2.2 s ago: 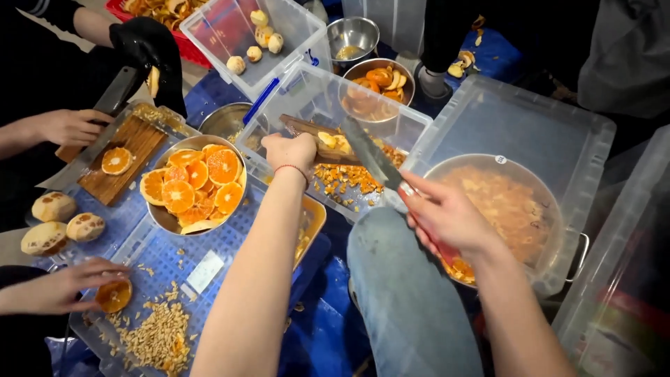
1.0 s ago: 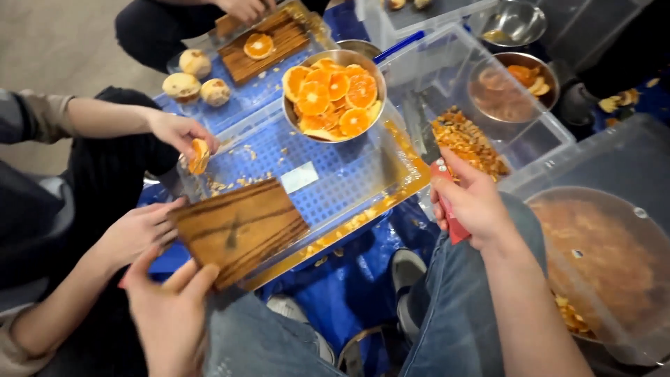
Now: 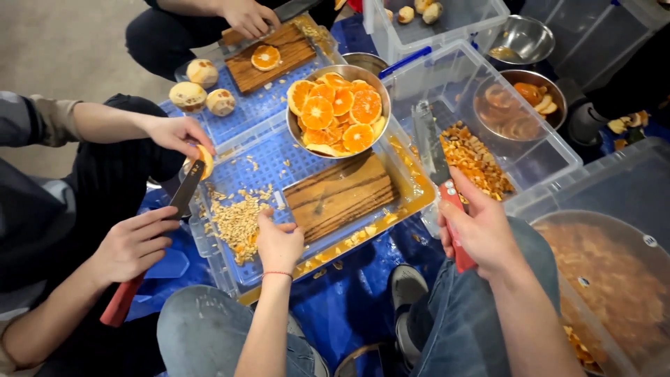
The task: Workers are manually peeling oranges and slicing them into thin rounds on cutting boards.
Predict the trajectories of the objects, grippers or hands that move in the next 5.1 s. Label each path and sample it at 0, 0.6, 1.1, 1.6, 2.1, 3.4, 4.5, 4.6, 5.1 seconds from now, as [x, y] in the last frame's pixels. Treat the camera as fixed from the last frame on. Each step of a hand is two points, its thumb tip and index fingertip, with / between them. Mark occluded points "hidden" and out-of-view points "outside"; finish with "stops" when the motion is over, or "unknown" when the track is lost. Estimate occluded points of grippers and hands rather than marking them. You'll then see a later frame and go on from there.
red-handled knife: [444, 183] [438, 183] [425, 199] [366, 254] [348, 245] [339, 248] [373, 256] [364, 254] [365, 251]
pale orange end piece: hidden hidden [332, 189] [318, 213] [315, 218] [315, 215] [314, 208] [315, 208] [321, 210]
left hand: [298, 230]/[271, 211] [324, 167]/[337, 127] [326, 186]/[335, 159] [324, 224]/[306, 186] [322, 224]/[306, 188] [316, 220]/[303, 191] [319, 219]/[311, 185] [322, 220]/[313, 189] [327, 226]/[314, 191]
right hand: [445, 203]/[456, 166] [436, 209]/[446, 170] [430, 237]/[430, 190] [386, 305]/[374, 266] [364, 285]/[354, 251] [354, 291]/[348, 253] [382, 300]/[379, 262] [375, 296]/[372, 259] [372, 293]/[370, 256]

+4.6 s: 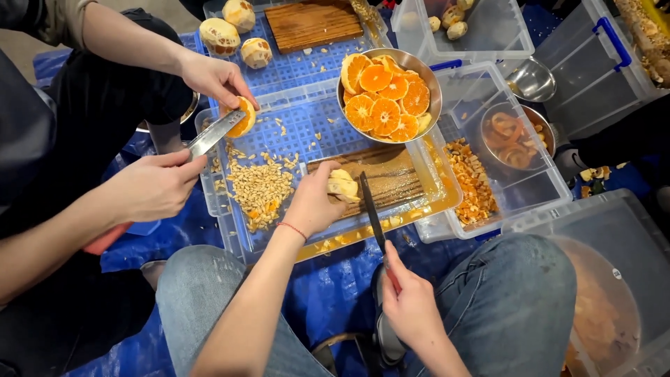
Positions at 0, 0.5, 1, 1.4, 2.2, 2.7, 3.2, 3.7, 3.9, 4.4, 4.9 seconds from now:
red-handled knife: [381, 241] [384, 238] [369, 236] [360, 225] [354, 221] [355, 239] [348, 229] [348, 245] [383, 227] [396, 223] [391, 233]
pale orange end piece: [343, 186] [345, 190] [338, 187] [340, 190] [343, 187] [339, 188] [338, 189] [347, 189] [376, 179] [400, 173] [385, 179]
left hand: [341, 201]/[338, 167] [343, 208]/[335, 170] [339, 203]/[335, 167] [333, 202]/[332, 165] [329, 201]/[330, 173] [328, 199]/[327, 170] [325, 197]/[326, 169] [316, 169]/[296, 141] [343, 153]/[331, 130] [359, 109]/[358, 88] [335, 195]/[353, 161]
right hand: [388, 284]/[388, 247] [387, 280]/[388, 244] [377, 282]/[375, 247] [368, 263]/[363, 227] [362, 260]/[358, 226] [370, 289]/[363, 252] [356, 267]/[352, 232] [358, 274]/[355, 235] [384, 256]/[386, 221] [399, 253]/[402, 219] [395, 264]/[395, 229]

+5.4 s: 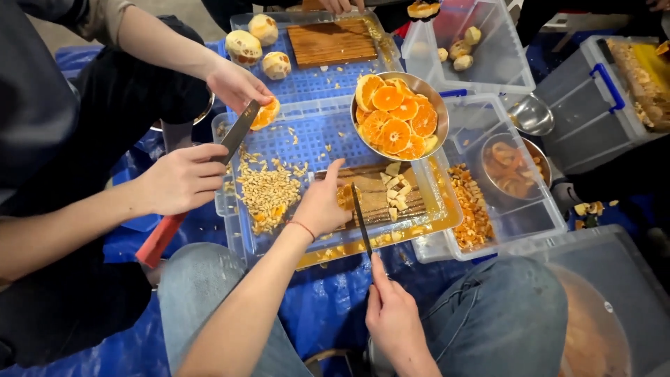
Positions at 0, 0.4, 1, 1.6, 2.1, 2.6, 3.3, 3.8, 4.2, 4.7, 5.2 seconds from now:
red-handled knife: [368, 249] [364, 230] [361, 236] [355, 250] [370, 257] [393, 259] [380, 257] [381, 254] [369, 247] [377, 253] [373, 253]
small orange slice: [347, 197] [344, 197] [347, 197] [349, 200] [332, 202] [356, 212] [356, 207] [356, 208] [358, 207] stops
left hand: [347, 214]/[341, 160] [345, 215]/[337, 164] [338, 214]/[330, 167] [330, 209]/[326, 169] [344, 212]/[343, 174] [356, 223]/[347, 179] [355, 220]/[353, 180] [350, 221]/[349, 177] [346, 220]/[346, 180] [351, 218]/[344, 181] [346, 214]/[342, 182]
right hand: [373, 294]/[373, 258] [368, 265]/[369, 231] [365, 273]/[364, 240] [362, 292]/[360, 255] [373, 297]/[378, 264] [400, 294]/[400, 260] [388, 301]/[385, 265] [384, 294]/[384, 262] [376, 285]/[373, 252] [385, 291]/[382, 254] [382, 297]/[379, 260]

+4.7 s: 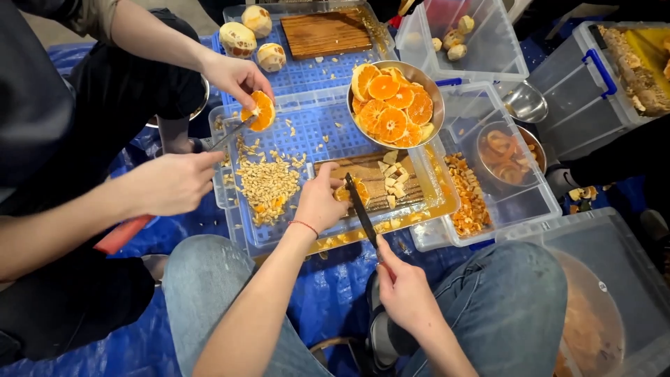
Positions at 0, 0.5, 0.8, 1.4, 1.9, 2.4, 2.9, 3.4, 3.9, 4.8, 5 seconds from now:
red-handled knife: [374, 239] [370, 239] [366, 239] [367, 244] [396, 221] [422, 216] [424, 212] [467, 198] [456, 190] [431, 200] [431, 201]
small orange slice: [352, 193] [353, 191] [353, 191] [351, 193] [386, 186] [380, 176] stops
round orange slice: hidden hidden hidden hidden hidden hidden hidden hidden hidden [366, 152] [335, 181]
left hand: [346, 206]/[338, 169] [341, 202]/[336, 170] [340, 204]/[334, 169] [334, 202]/[332, 171] [326, 185]/[311, 157] [340, 188]/[331, 162] [347, 182]/[344, 155] [372, 194]/[370, 153] [381, 184]/[376, 155] [360, 149]/[346, 128] [323, 183]/[308, 169]
right hand: [383, 275]/[378, 240] [380, 282]/[376, 245] [374, 284]/[372, 248] [377, 281]/[374, 248] [403, 248]/[397, 220] [443, 229]/[431, 211] [446, 221]/[434, 200] [483, 213]/[478, 197] [472, 205]/[464, 190] [445, 216]/[442, 197] [448, 218]/[446, 197]

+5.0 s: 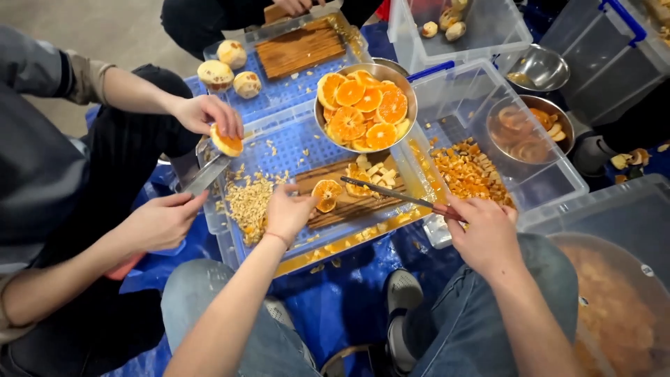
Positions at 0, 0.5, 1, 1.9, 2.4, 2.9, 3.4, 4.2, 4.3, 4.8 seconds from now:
red-handled knife: [426, 204] [360, 257] [342, 228] [362, 237] [387, 256] [377, 256] [358, 237] [349, 231] [353, 236] [344, 236]
round orange slice: [326, 195] [338, 203] [337, 202] [340, 201] [343, 201] [337, 209] [336, 209] [341, 200] stops
left hand: [312, 199]/[298, 186] [331, 217]/[323, 179] [327, 219]/[321, 180] [326, 216]/[323, 177] [326, 222]/[352, 189] [321, 228]/[327, 184] [337, 225]/[331, 180] [330, 219]/[326, 180] [329, 219]/[324, 182] [325, 217]/[322, 185]
right hand: [446, 221]/[442, 198] [368, 303]/[369, 264] [349, 271]/[349, 235] [364, 283]/[366, 248] [397, 301]/[395, 266] [388, 303]/[382, 265] [368, 276]/[364, 242] [359, 268]/[355, 235] [361, 273]/[358, 239] [355, 276]/[351, 242]

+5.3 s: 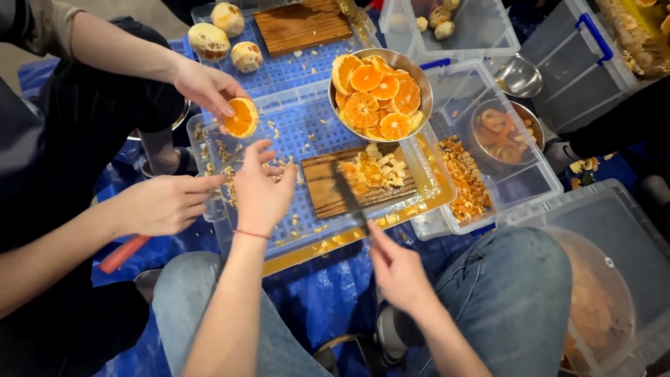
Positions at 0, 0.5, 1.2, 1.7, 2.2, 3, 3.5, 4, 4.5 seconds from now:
red-handled knife: [362, 222] [378, 216] [396, 205] [398, 228] [386, 224] [383, 221] [385, 224] [373, 245] [365, 242]
pale orange end piece: hidden hidden hidden hidden hidden [347, 68] [327, 186] [339, 192] [332, 189]
left hand: [291, 170]/[270, 143] [316, 181]/[303, 158] [325, 186]/[317, 162] [347, 168]/[342, 144] [364, 103]/[360, 81] [346, 78]/[340, 64] [335, 197]/[322, 166] [330, 201]/[324, 169] [328, 198]/[319, 167]
right hand: [373, 255]/[365, 222] [389, 241]/[382, 212] [417, 222]/[408, 198] [418, 249]/[410, 224] [398, 253]/[394, 221] [400, 255]/[391, 219] [397, 254]/[395, 220] [388, 289]/[384, 252] [378, 287]/[373, 249]

